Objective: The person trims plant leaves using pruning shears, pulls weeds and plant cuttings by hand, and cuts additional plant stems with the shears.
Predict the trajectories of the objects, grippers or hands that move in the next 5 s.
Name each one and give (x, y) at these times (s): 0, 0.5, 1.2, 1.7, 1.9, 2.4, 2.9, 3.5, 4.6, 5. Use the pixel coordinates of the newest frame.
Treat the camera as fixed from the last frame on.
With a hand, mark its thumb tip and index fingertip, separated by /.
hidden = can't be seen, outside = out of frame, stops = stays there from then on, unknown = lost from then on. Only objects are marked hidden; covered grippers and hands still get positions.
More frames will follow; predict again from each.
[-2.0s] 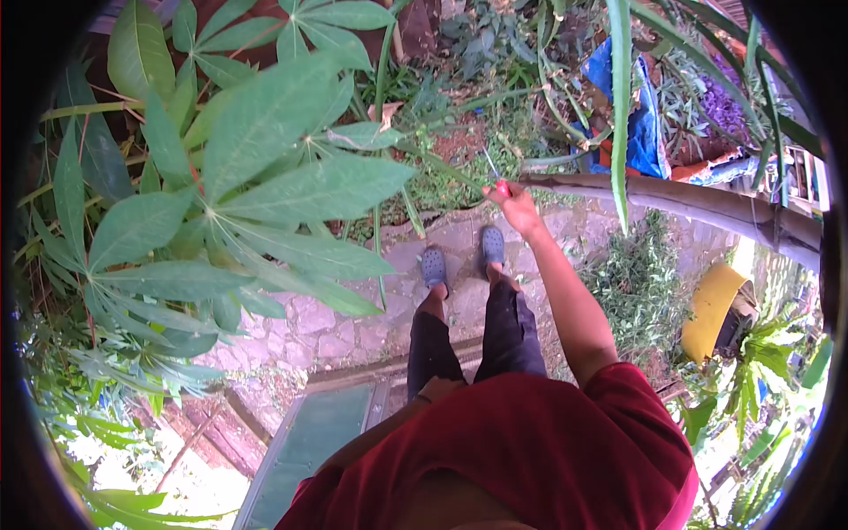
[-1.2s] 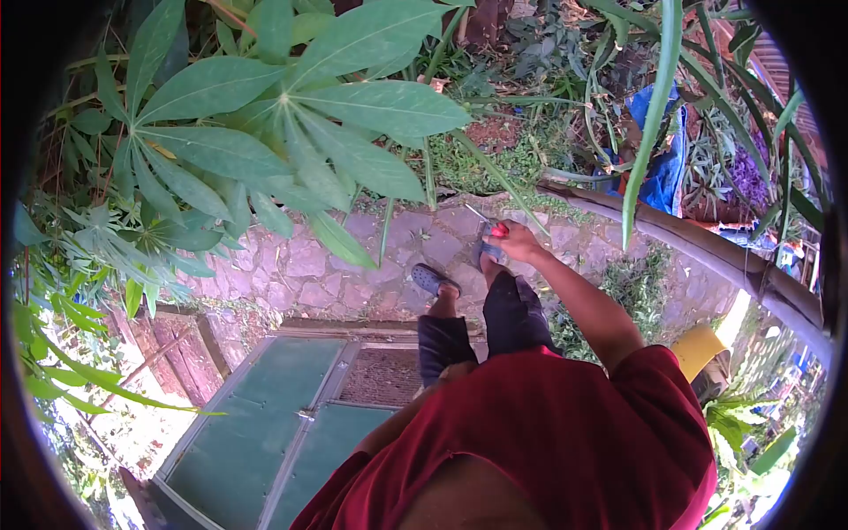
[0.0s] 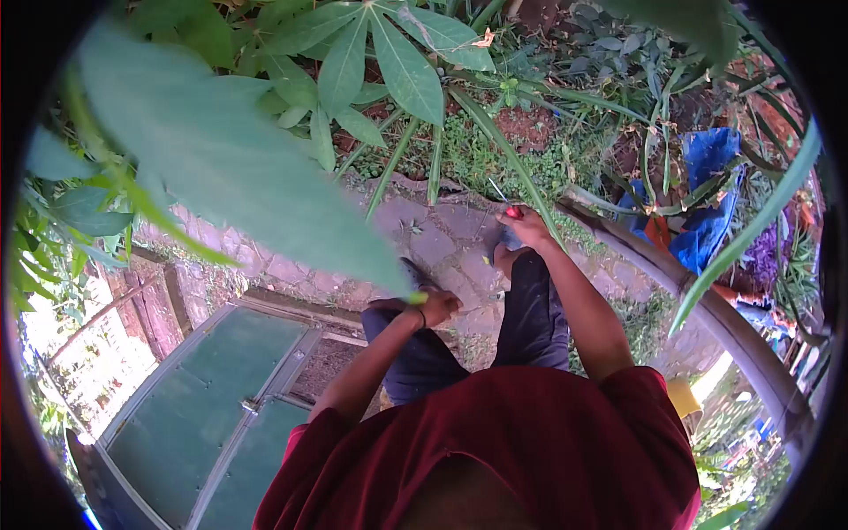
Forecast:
red-handled pruning shears: (511, 209) (525, 160) (501, 118) (494, 102) (481, 105) (472, 102) (469, 96) (483, 92) (479, 87) (473, 90)
short green leaf piece with dry strip: hidden (476, 118) (476, 118) (465, 113) (462, 118) stops
left hand: (455, 304)/(456, 302) (450, 161)/(452, 158) (471, 110)/(471, 105) (467, 117)/(477, 119) (463, 121)/(476, 126) (457, 123)/(471, 127) (456, 127)/(470, 131) (455, 126)/(468, 129) (457, 127)/(472, 132) (455, 120)/(455, 115)
right hand: (499, 216)/(510, 213) (510, 167)/(526, 167) (489, 130)/(503, 114) (486, 109)/(501, 101) (475, 115)/(489, 112) (465, 110)/(479, 107) (464, 108)/(474, 94) (486, 102)/(490, 98) (478, 96)/(487, 86) (472, 99)/(471, 85)

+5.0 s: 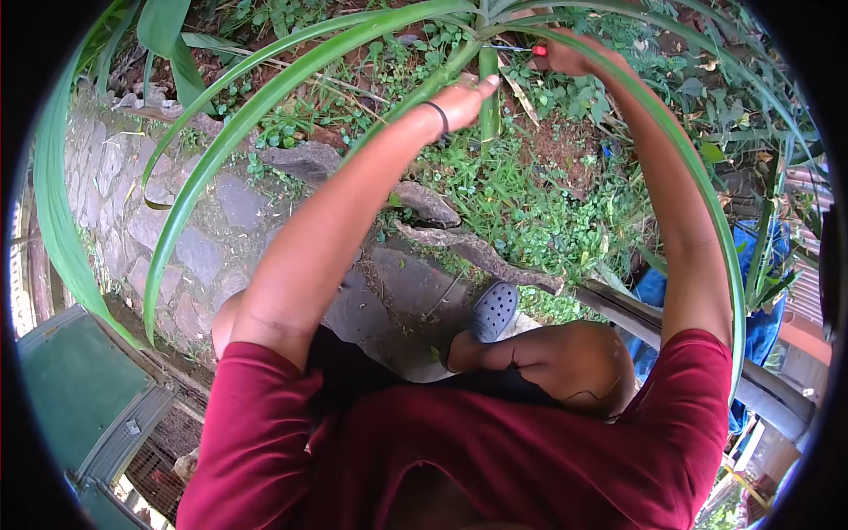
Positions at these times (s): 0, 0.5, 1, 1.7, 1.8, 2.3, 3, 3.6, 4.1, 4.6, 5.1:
red-handled pruning shears: (538, 50) (532, 44) (533, 45) (530, 58) (529, 61) (535, 75) (525, 74) (521, 73) (528, 84) (524, 92) (525, 97)
short green leaf piece with dry strip: (489, 95) (491, 101) (510, 101) (488, 71) (487, 70) (478, 70) (475, 68) (472, 68) (474, 63) (465, 62) (468, 68)
left hand: (494, 79)/(483, 84) (507, 66)/(503, 79) (505, 57)/(522, 72) (494, 66)/(501, 83) (496, 66)/(503, 83) (485, 71)/(487, 87) (486, 70)/(483, 87) (480, 73)/(475, 91) (480, 69)/(482, 86) (487, 50)/(488, 60) (488, 55)/(489, 65)
right hand: (532, 63)/(535, 44) (535, 48)/(527, 48) (525, 56)/(518, 56) (532, 71)/(534, 63) (530, 75)/(533, 67) (521, 77)/(531, 81) (511, 77)/(518, 63) (514, 84)/(521, 79) (515, 83)/(528, 90) (511, 85)/(517, 99) (512, 85)/(515, 102)

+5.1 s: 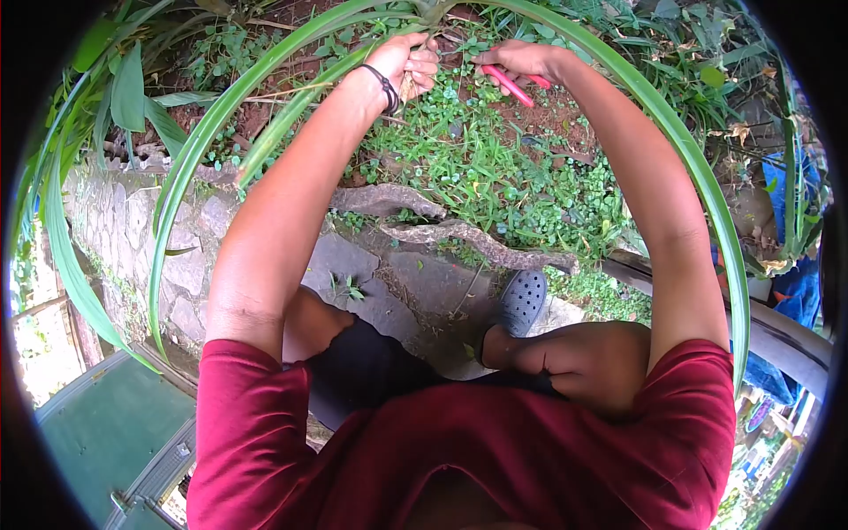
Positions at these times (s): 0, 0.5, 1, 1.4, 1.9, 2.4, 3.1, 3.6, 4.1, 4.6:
red-handled pruning shears: (490, 68) (483, 78) (473, 62) (474, 58) (481, 36) (477, 40) (532, 77) (498, 65) (491, 57) (465, 50)
left hand: (431, 36)/(433, 46) (426, 42)/(435, 49) (426, 53)/(431, 65) (417, 52)/(422, 70) (439, 61)/(438, 78) (428, 66)/(422, 84) (424, 61)/(421, 78) (409, 48)/(422, 59) (417, 52)/(430, 66) (406, 61)/(420, 74)
right hand: (471, 59)/(483, 76) (448, 63)/(480, 80) (442, 59)/(470, 73) (454, 60)/(480, 75) (459, 45)/(463, 43) (459, 51)/(481, 54) (503, 65)/(519, 82) (453, 52)/(487, 74) (453, 54)/(489, 71) (448, 48)/(478, 49)

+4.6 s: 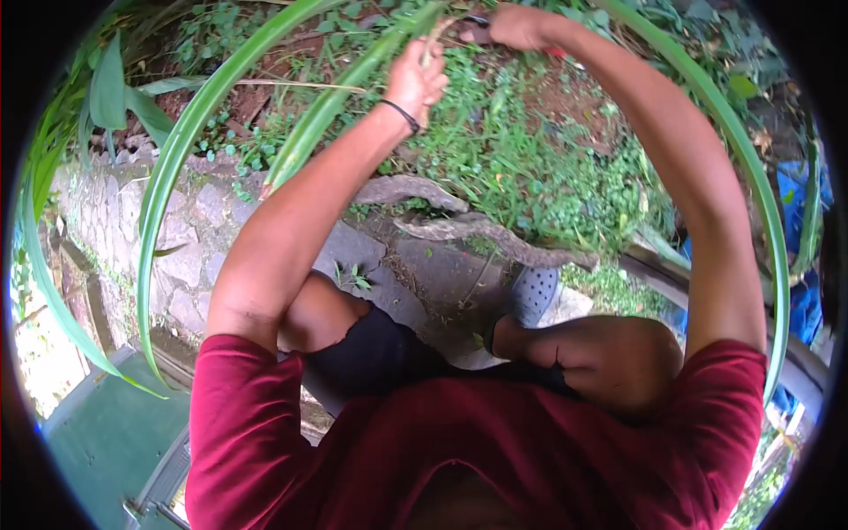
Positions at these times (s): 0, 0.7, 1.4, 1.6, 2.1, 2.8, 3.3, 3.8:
red-handled pruning shears: (488, 29) (608, 92) (651, 186) (643, 202) (679, 283) hidden hidden hidden
short green leaf piece with dry strip: (429, 46) (482, 87) (605, 132) (636, 159) (662, 263) hidden hidden hidden
left hand: (424, 38)/(440, 54) (471, 91)/(468, 126) (599, 166)/(595, 147) (636, 184)/(630, 172) (645, 196)/(623, 160) (517, 208)/(549, 149) (583, 143)/(587, 168) (496, 154)/(488, 102)
right hand: (471, 25)/(501, 28) (581, 79)/(579, 92) (670, 158)/(636, 147) (656, 168)/(637, 156) (681, 262)/(674, 268) (604, 415)/(619, 402) (518, 388)/(530, 387) (529, 397)/(537, 398)

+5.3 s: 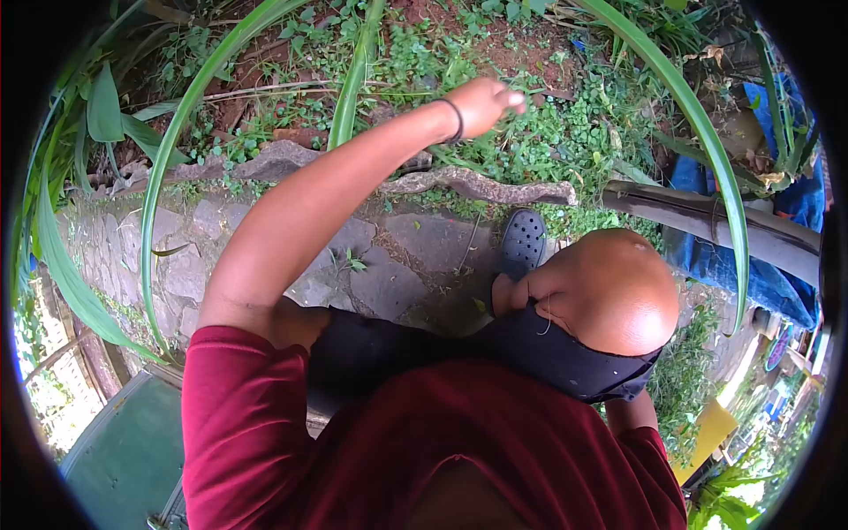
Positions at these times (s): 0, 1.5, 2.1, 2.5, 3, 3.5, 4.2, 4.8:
small tuft of green weeds: (514, 113) (526, 50) hidden hidden hidden hidden hidden hidden
clump of green weeds: hidden (472, 125) (511, 115) (521, 34) hidden hidden hidden hidden
bunch of grassy weeds: hidden hidden hidden hidden (537, 142) (543, 121) (579, 124) (579, 124)
left hand: (522, 98)/(514, 108) (540, 97)/(503, 82) (483, 122)/(485, 101) outside (506, 175)/(518, 119) (516, 142)/(515, 131) (510, 179)/(514, 134) (593, 20)/(577, 20)
right hand: (510, 285)/(534, 303) (542, 304)/(539, 301) (521, 277)/(546, 300) (525, 264)/(549, 286) (525, 263)/(551, 287) (520, 259)/(543, 280) (548, 247)/(561, 263) (569, 262)/(570, 270)

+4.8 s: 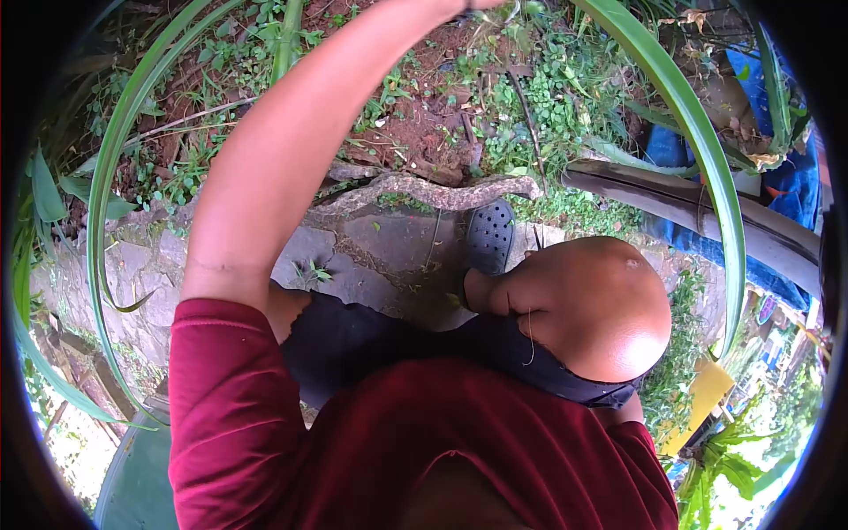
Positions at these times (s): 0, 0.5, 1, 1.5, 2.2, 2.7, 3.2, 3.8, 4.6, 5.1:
red-handled pruning shears: (539, 240) (551, 242) (554, 239) (554, 240) (546, 227) (542, 225) (581, 225) (578, 229) (577, 201) (555, 205)
bunch of grassy weeds: (563, 86) (582, 91) (577, 60) (586, 69) (600, 31) outside hidden hidden hidden hidden
left hand: outside (553, 154)/(562, 130) (559, 69)/(562, 61) (572, 93)/(557, 77) (617, 41)/(591, 35) outside outside outside outside outside
right hand: (526, 296)/(528, 300) (553, 297)/(545, 296) (560, 295)/(550, 293) (552, 298)/(543, 296) (541, 286)/(529, 286) (536, 292)/(521, 288) (577, 281)/(556, 270) (570, 289)/(546, 277) (540, 281)/(518, 271) (484, 276)/(500, 272)

